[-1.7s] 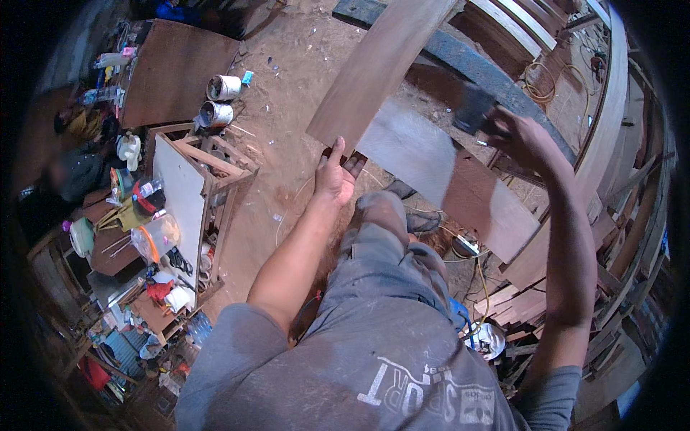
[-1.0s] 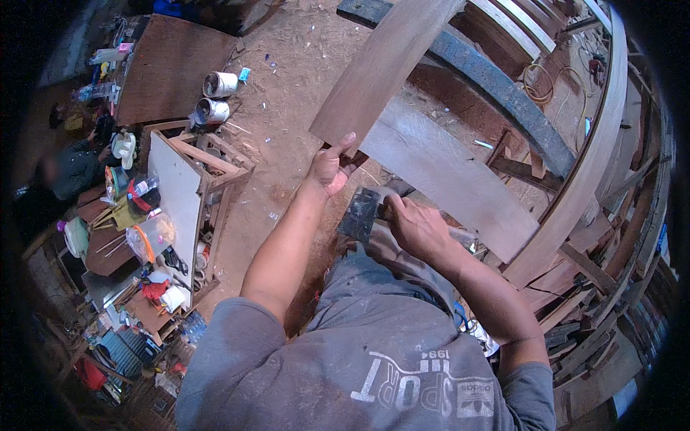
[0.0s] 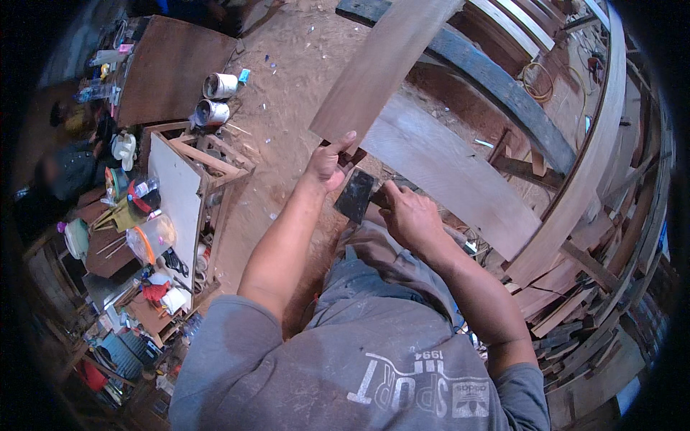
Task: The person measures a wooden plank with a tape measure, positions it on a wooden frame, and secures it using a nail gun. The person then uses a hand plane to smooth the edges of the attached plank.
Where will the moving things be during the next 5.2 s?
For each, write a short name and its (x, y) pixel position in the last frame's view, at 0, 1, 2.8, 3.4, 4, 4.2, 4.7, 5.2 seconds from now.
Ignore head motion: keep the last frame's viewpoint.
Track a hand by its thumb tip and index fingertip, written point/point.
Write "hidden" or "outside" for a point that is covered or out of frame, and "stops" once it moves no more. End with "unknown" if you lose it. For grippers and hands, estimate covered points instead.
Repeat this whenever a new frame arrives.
black-headed hammer with wooden handle: (361, 197) (356, 200) (551, 275) (590, 183) (584, 184) (588, 163) (596, 132) (596, 137)
left hand: (351, 134)/(355, 128) (348, 134)/(354, 134) (354, 111)/(333, 86) (446, 155)/(450, 147) (548, 203)/(564, 181) (575, 182)/(588, 162) (584, 152)/(596, 132) (582, 158)/(600, 140)
right hand: (386, 213)/(390, 192) (379, 209)/(383, 187) (543, 265)/(536, 273) (566, 188)/(581, 188) (534, 287)/(535, 287) (605, 268)/(606, 267) (665, 212)/(666, 212) (665, 208)/(668, 209)

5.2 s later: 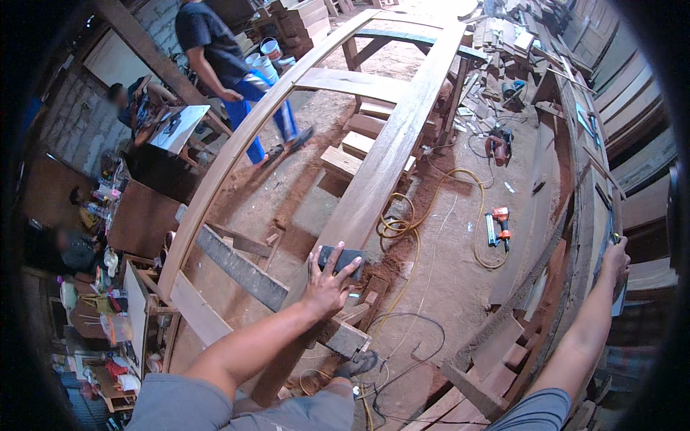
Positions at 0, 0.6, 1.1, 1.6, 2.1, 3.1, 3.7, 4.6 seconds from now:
yellow and black tape measure: (617, 240) (435, 347) (297, 418) (207, 390) (254, 410) (301, 394) (302, 391) (292, 389)
left hand: (349, 289)/(360, 261) (358, 283)/(363, 253) (301, 400)/(314, 391) (227, 377)/(231, 372) (175, 250)/(175, 249) (183, 254)/(182, 247) (183, 254)/(182, 248) (187, 253)/(187, 250)
right hand: (613, 244)/(621, 239) (457, 345)/(449, 333) (302, 412)/(329, 399) (217, 388)/(230, 376) (310, 406)/(316, 399) (304, 394)/(310, 387) (306, 390)/(311, 381) (313, 387)/(318, 381)

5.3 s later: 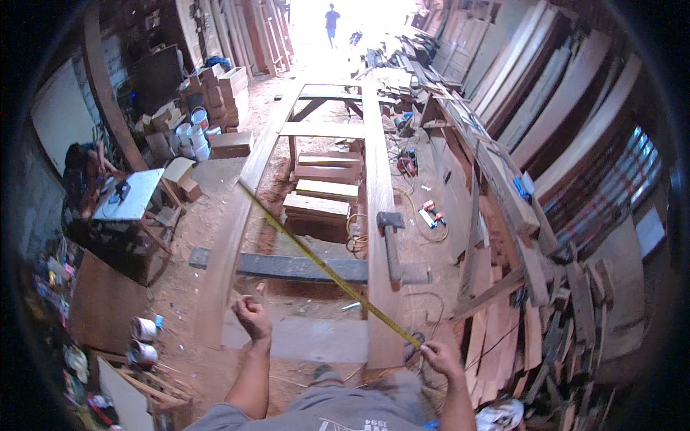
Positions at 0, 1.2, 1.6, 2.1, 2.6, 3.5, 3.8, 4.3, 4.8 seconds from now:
yellow and black tape measure: (425, 349) (479, 246) (471, 204) (436, 158) (409, 140) (414, 145) (411, 143) (400, 104) (394, 95)
left hand: (247, 307)/(246, 299) (415, 245)/(405, 233) (436, 186)/(439, 194) (376, 153)/(362, 156) (379, 161)/(361, 158) (380, 165)/(363, 161) stops
right hand: (421, 346)/(420, 347) (473, 245)/(471, 245) (467, 205)/(463, 204) (432, 160)/(430, 158) (407, 142)/(406, 142) (413, 148)/(411, 145) (409, 142)/(407, 143) (397, 104)/(398, 104) (392, 97)/(393, 96)

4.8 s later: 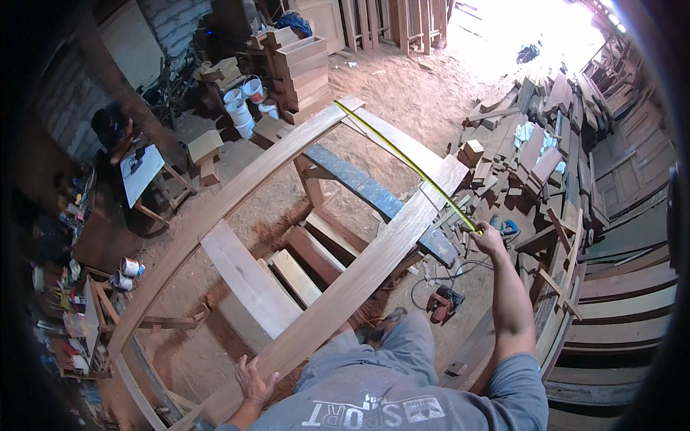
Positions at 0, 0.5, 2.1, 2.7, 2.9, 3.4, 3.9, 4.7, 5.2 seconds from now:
yellow and black tape measure: (480, 231) (497, 212) (494, 216) (473, 256) (437, 304) (394, 367) (367, 387) (368, 393) (371, 393)
left hand: (277, 373)/(256, 357) (380, 269)/(362, 245) (407, 259)/(392, 226) (405, 248)/(391, 228) (348, 294)/(333, 282) (279, 357)/(261, 350) stops
right hand: (471, 234)/(478, 229) (491, 217)/(495, 212) (494, 217)/(496, 214) (464, 259)/(468, 255) (429, 312)/(433, 302) (388, 376)/(392, 362) (354, 393)/(367, 378) (358, 396)/(370, 384) (362, 395)/(372, 383)

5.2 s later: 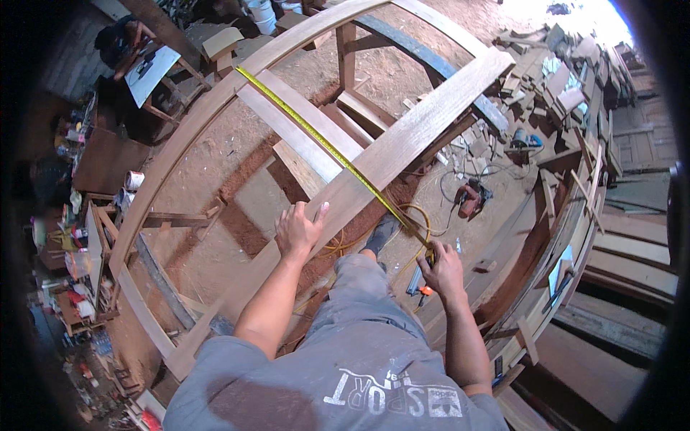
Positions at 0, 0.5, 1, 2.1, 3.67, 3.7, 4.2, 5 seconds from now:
yellow and black tape measure: (431, 256) (428, 255) (429, 253) (429, 245) (524, 353) (526, 347) (512, 351) hidden
left hand: (326, 207)/(304, 208) (328, 208)/(306, 210) (329, 208)/(306, 211) (327, 208)/(305, 213) (322, 203)/(298, 202) (324, 203)/(300, 202) (315, 171)/(297, 178) (331, 146)/(302, 159)
right hand: (421, 259)/(432, 245) (422, 259)/(433, 243) (426, 258)/(436, 243) (428, 252)/(434, 240) (524, 340)/(530, 347) (525, 340)/(531, 346) (445, 217)/(460, 210) (397, 158)/(393, 165)

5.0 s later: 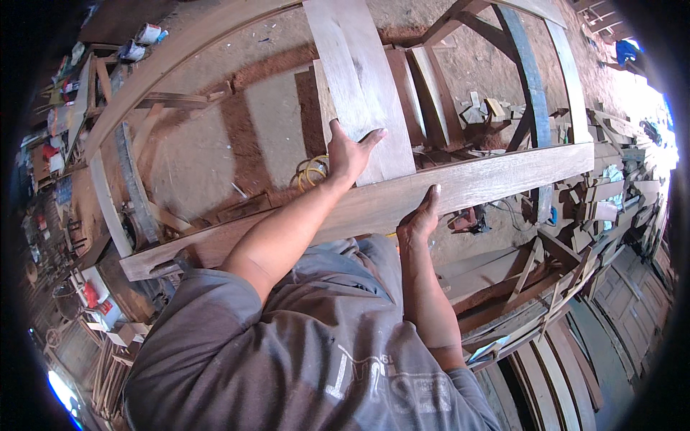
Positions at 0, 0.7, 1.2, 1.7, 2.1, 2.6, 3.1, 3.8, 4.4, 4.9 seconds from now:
left hand: (384, 132)/(342, 121) (383, 134)/(341, 120) (384, 133)/(342, 119) (384, 133)/(342, 120) (375, 146)/(338, 128) (367, 156)/(347, 160) (364, 155)/(345, 158) (284, 33)/(309, 44) (327, 29)/(326, 39) (353, 87)/(334, 89)
right hand: (440, 188)/(429, 181) (438, 187)/(431, 179) (437, 185)/(428, 179) (435, 185)/(433, 179) (459, 184)/(466, 188) (416, 158)/(418, 160) (417, 159)/(419, 159) (418, 165)/(422, 170) stops

